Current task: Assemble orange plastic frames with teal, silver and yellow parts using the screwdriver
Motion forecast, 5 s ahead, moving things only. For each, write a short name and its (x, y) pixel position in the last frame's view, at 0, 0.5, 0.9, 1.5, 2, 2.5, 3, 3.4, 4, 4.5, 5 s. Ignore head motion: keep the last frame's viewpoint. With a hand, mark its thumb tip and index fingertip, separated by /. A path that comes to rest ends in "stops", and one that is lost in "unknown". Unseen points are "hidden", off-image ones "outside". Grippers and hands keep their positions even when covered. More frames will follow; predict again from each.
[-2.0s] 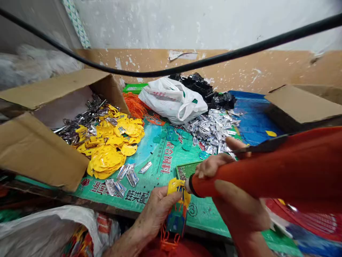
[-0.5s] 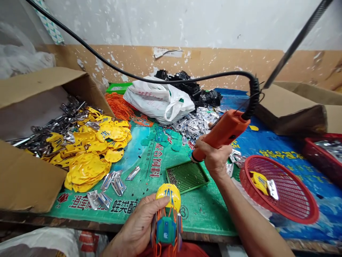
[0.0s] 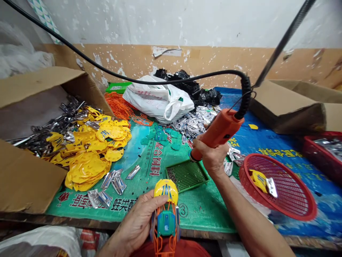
orange electric screwdriver: (218, 133) (232, 130) (239, 157) (230, 160) (225, 166) (240, 155) (225, 133) (223, 135) (221, 134) (223, 132) (245, 160)
toy car body with yellow hood: (166, 218) (164, 217) (164, 217) (164, 216) (163, 217) (162, 216) (165, 219) (166, 220) (167, 218) (171, 219) (172, 223)
left hand: (171, 196)/(172, 195) (171, 192)/(172, 191) (170, 190)/(170, 190) (168, 191)/(169, 190) (168, 191)/(166, 190) (167, 190)/(167, 191) (171, 193)/(173, 196) (174, 198)/(173, 201) (173, 193)/(175, 195) (173, 192)/(177, 195) (172, 193)/(176, 197)
right hand: (193, 139)/(199, 141) (199, 136)/(206, 135) (205, 165)/(215, 131) (191, 176)/(199, 145) (174, 183)/(182, 160) (191, 169)/(203, 139) (198, 139)/(203, 141) (197, 139)/(203, 140) (195, 141)/(202, 136) (197, 138)/(204, 137) (207, 168)/(221, 129)

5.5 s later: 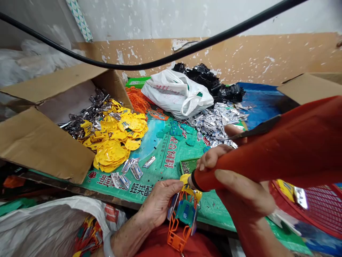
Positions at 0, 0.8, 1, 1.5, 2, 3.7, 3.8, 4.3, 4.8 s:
orange electric screwdriver: hidden hidden hidden (273, 144) (250, 112) hidden hidden hidden (233, 97)
toy car body with yellow hood: (184, 211) (182, 212) (182, 213) (178, 200) (175, 204) outside outside outside hidden
left hand: (188, 184)/(187, 187) (185, 183)/(186, 191) (185, 183)/(186, 194) (179, 178)/(185, 187) (178, 179)/(178, 176) outside outside outside outside/(126, 237)
right hand: (213, 170)/(224, 138) (195, 173)/(199, 168) (193, 178)/(198, 168) (224, 146)/(243, 125) (214, 137)/(228, 125) (71, 239)/(94, 202) (38, 256)/(69, 213) outside/(27, 247) (127, 222)/(121, 219)

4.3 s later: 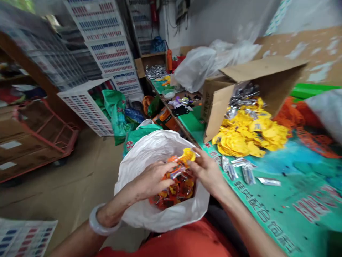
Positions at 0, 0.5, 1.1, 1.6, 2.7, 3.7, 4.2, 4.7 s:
orange plastic lattice frame: (325, 141) (325, 141) (329, 141) outside outside outside outside outside
left hand: (173, 180)/(181, 168) (222, 206)/(234, 209) outside outside outside outside outside outside
right hand: (186, 161)/(188, 151) (262, 207)/(250, 197) (321, 230)/(301, 212) outside outside outside outside outside

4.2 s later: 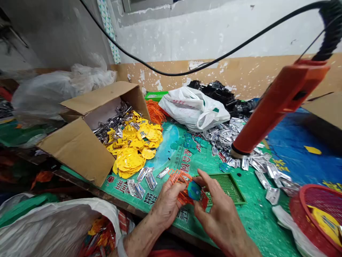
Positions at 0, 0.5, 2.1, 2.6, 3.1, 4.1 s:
orange electric screwdriver: (274, 109) (274, 109) (274, 109) (268, 115) (281, 151) (285, 155)
orange plastic lattice frame: (189, 190) (195, 193) (183, 201) (203, 213) (214, 206) (226, 204)
teal plastic roof piece: (194, 190) (194, 192) (186, 197) (195, 208) (200, 208) (208, 210)
left hand: (190, 184)/(193, 177) (191, 184)/(194, 181) (191, 198)/(190, 186) (199, 209)/(197, 197) (204, 208)/(202, 194) (212, 209)/(210, 198)
right hand: (201, 199)/(197, 170) (199, 199)/(196, 177) (202, 208)/(203, 188) (237, 128)/(243, 112) (240, 157)/(247, 159) (241, 160)/(247, 163)

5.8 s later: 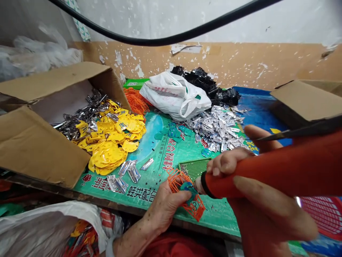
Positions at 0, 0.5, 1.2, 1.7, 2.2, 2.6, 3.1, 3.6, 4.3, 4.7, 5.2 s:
orange electric screwdriver: (278, 168) (262, 165) (266, 169) (297, 136) (261, 138) (258, 139) (257, 140) (261, 138) (294, 167) (282, 165) (276, 164)
orange plastic lattice frame: (186, 194) (185, 195) (183, 198) (187, 197) (192, 198) (193, 198) (191, 197) (188, 189) (188, 193) stops
teal plastic roof piece: (188, 191) (186, 191) (185, 194) (190, 196) (194, 197) (196, 196) (193, 194) (190, 187) (188, 189) stops
left hand: (195, 192)/(196, 186) (194, 192)/(196, 183) (195, 195)/(193, 193) (195, 201)/(193, 198) (199, 202)/(199, 201) (201, 200)/(200, 200) (199, 196)/(195, 190) (195, 189)/(190, 183) (192, 191)/(191, 180) stops
right hand: (232, 172)/(251, 129) (214, 174)/(230, 132) (203, 181)/(217, 149) (232, 148)/(245, 134) (224, 146)/(230, 147) (223, 146)/(229, 145) (222, 147)/(231, 137) (225, 145)/(233, 144) (240, 173)/(257, 135) (233, 172)/(247, 146) (225, 172)/(240, 139)

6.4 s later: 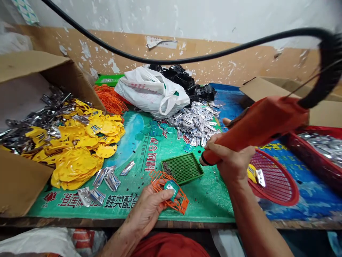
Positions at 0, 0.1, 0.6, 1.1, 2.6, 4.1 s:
orange electric screwdriver: (251, 130) (245, 132) (234, 133) (232, 135) (250, 157) (226, 166)
left hand: (175, 190)/(173, 184) (175, 190)/(173, 184) (175, 188)/(173, 183) (176, 188)/(172, 183) (170, 184)/(171, 182) (169, 181)/(172, 178)
right hand: (209, 142)/(218, 133) (206, 142)/(213, 138) (202, 144)/(205, 144) (200, 145)/(205, 143) (215, 165)/(227, 128) (180, 187)/(190, 147)

